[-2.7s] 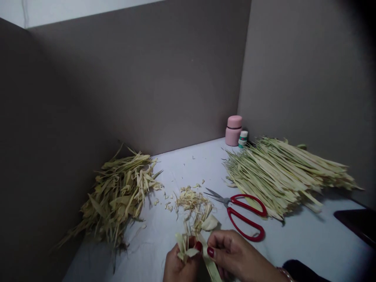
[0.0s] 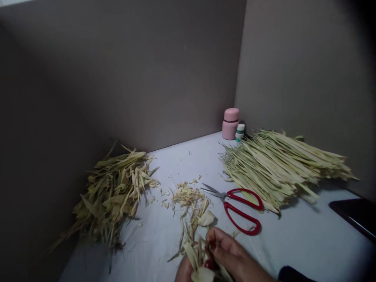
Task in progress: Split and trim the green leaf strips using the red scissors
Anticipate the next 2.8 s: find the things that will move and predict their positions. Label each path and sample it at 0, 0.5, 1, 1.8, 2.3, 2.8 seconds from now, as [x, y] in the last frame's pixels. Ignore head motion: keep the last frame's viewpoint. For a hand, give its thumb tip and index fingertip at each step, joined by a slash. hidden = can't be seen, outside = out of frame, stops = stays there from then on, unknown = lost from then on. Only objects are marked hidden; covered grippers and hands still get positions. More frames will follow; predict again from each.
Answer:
small bunch of pale green leaf strips: [201, 264] [186, 247] [175, 250] [150, 251] [134, 253] [197, 254]
right hand: [206, 247]/[207, 254] [202, 262]/[205, 261] [202, 268]/[203, 262] [218, 280]/[215, 276] [212, 254]/[223, 270] [207, 229]/[212, 234]

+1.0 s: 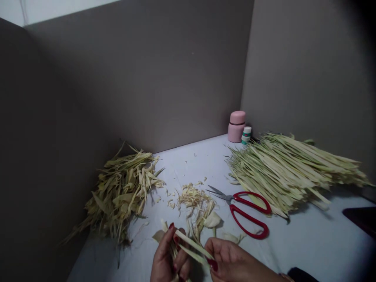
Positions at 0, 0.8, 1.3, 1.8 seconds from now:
small bunch of pale green leaf strips: [183, 247] [160, 246] [143, 248] [204, 253]
left hand: [174, 229]/[177, 239] [149, 219]/[152, 221] [130, 222]/[125, 222] [221, 269]/[215, 261]
right hand: [210, 265]/[210, 260] [227, 276]/[223, 273] [220, 253]/[231, 269] [215, 229]/[219, 235]

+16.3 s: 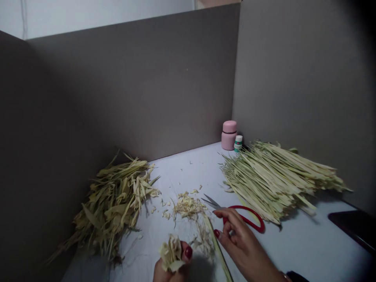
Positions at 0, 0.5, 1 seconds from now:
small bunch of pale green leaf strips: hidden [169, 257] [126, 256]
right hand: [219, 233]/[214, 215] [206, 254]/[209, 278] [213, 237]/[209, 253]

